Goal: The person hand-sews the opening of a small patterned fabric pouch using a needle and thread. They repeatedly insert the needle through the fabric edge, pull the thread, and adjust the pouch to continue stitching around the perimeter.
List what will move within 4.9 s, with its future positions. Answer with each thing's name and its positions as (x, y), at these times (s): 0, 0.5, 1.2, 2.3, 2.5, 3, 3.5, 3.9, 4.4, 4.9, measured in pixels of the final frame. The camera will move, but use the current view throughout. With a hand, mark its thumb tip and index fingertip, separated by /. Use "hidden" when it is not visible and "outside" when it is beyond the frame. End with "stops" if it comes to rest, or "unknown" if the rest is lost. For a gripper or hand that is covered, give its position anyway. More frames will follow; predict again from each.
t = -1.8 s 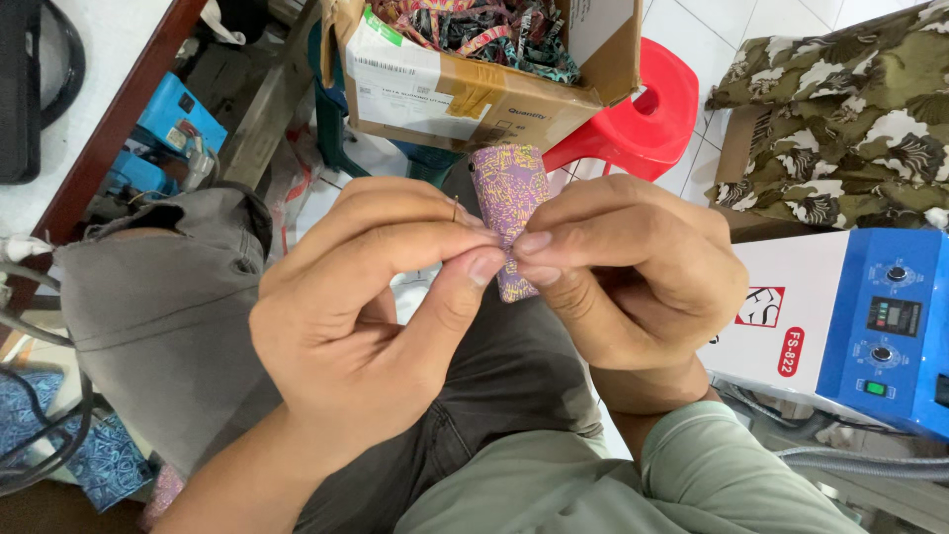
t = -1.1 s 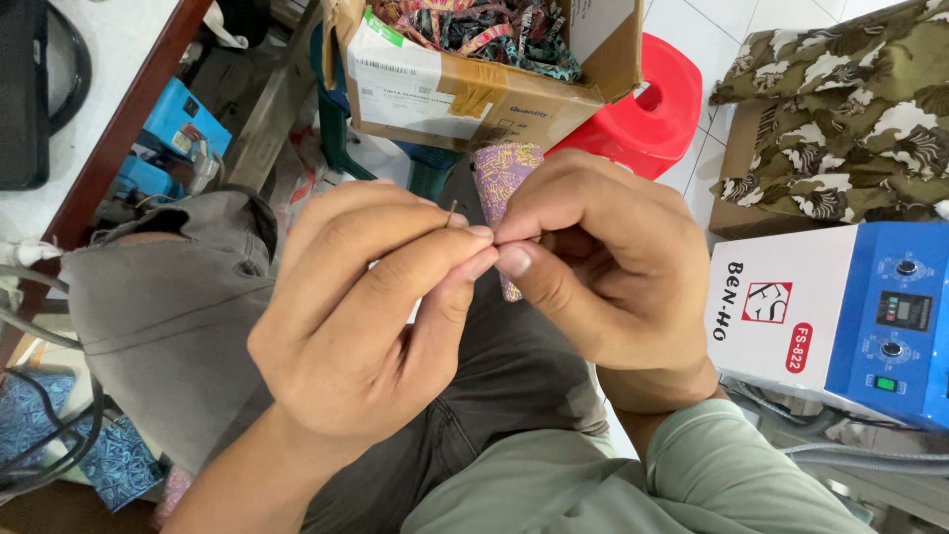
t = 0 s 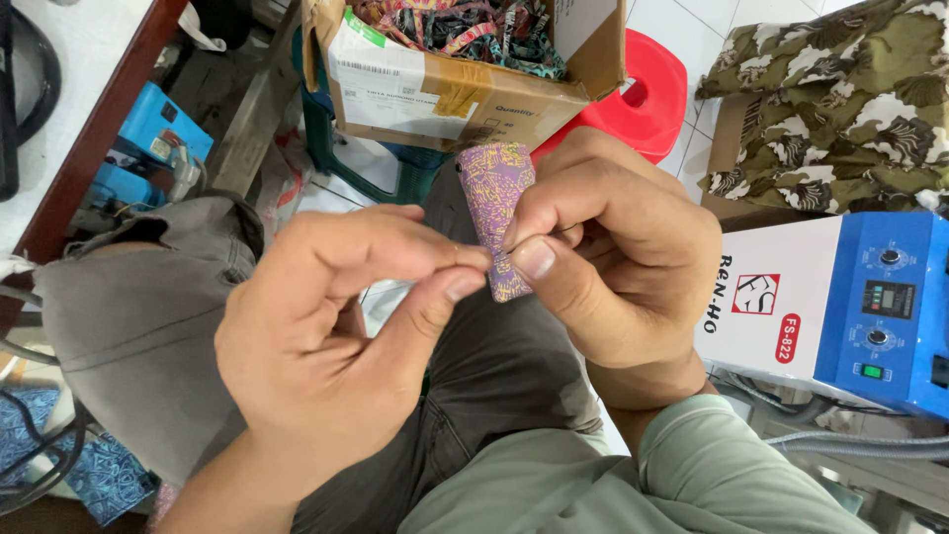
sewing needle with dark thread: (500, 255) (485, 255) (480, 265) (482, 281) (483, 281) (488, 284) (488, 300) (496, 302) (493, 297) (497, 294)
left hand: (461, 279)/(433, 236) (472, 292)/(461, 267) (480, 297)/(468, 286) (479, 313)/(467, 293) (478, 312)/(466, 291) (481, 321)/(467, 296) (485, 329)/(466, 303) (494, 328)/(476, 303) (493, 320)/(470, 295) (484, 305)/(464, 292)
right hand: (519, 248)/(528, 249) (507, 237)/(516, 234) (488, 249)/(505, 241) (492, 265)/(519, 248) (493, 263)/(518, 247) (495, 270)/(519, 248) (497, 282)/(513, 259) (506, 286)/(519, 266) (499, 286)/(521, 259) (498, 285)/(524, 252)

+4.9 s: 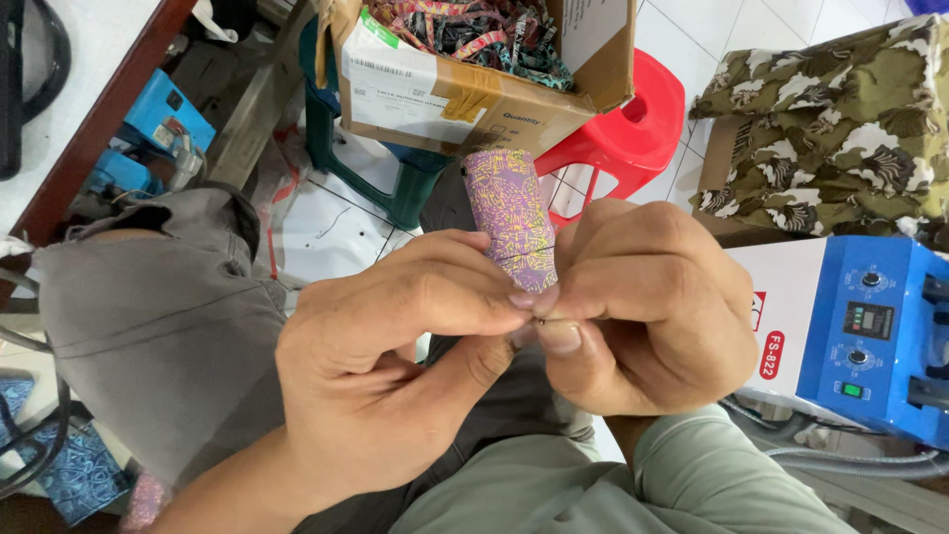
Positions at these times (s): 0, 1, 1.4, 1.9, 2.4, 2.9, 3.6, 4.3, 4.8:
sewing needle with dark thread: (537, 320) (532, 317) (530, 312) (533, 309) (522, 308) (530, 304) (527, 291) (518, 288) (516, 290)
left hand: (520, 329)/(507, 318) (517, 329)/(506, 316) (513, 325)/(504, 309) (512, 324)/(506, 306) (513, 325)/(499, 306) (519, 319)/(501, 302) (516, 316)/(500, 301) (500, 326)/(498, 293) (503, 329)/(497, 303)
right hand: (539, 311)/(566, 280) (552, 302)/(555, 286) (547, 293)/(550, 283) (543, 288)/(551, 277) (529, 290)/(546, 275) (533, 291)/(554, 270) (536, 282)/(558, 247) (529, 278)/(551, 267) (526, 273)/(544, 253)

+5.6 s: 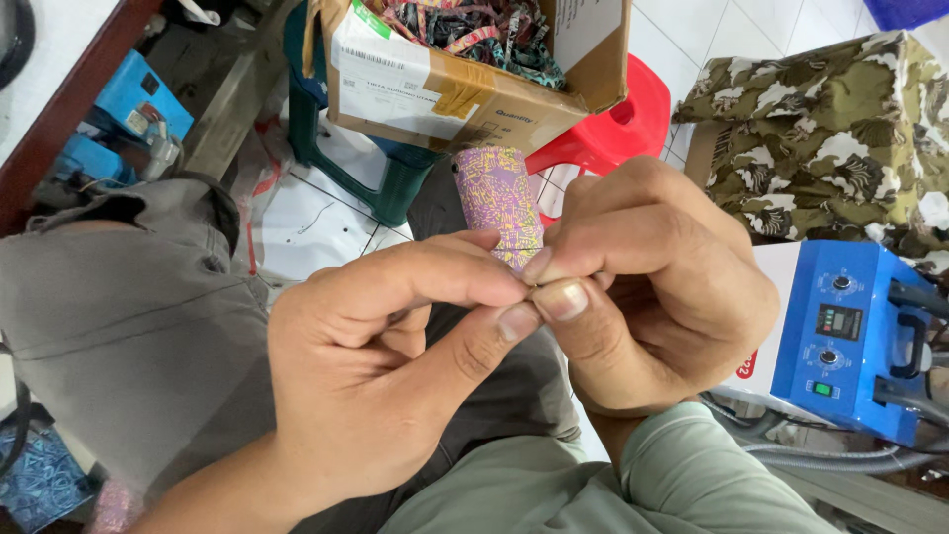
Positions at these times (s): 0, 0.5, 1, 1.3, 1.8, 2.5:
sewing needle with dark thread: (531, 288) (521, 290) (519, 280) (528, 276) (541, 262) (522, 272)
left hand: (510, 328)/(504, 305) (505, 298)/(501, 266) (503, 277)/(495, 265) (509, 276)/(507, 264) (502, 289)/(493, 258) (507, 297)/(506, 276)
right hand: (538, 281)/(562, 265) (537, 292)/(552, 269) (521, 275)/(549, 250) (534, 263)/(563, 250) (552, 256)/(571, 239) (529, 258)/(563, 245)

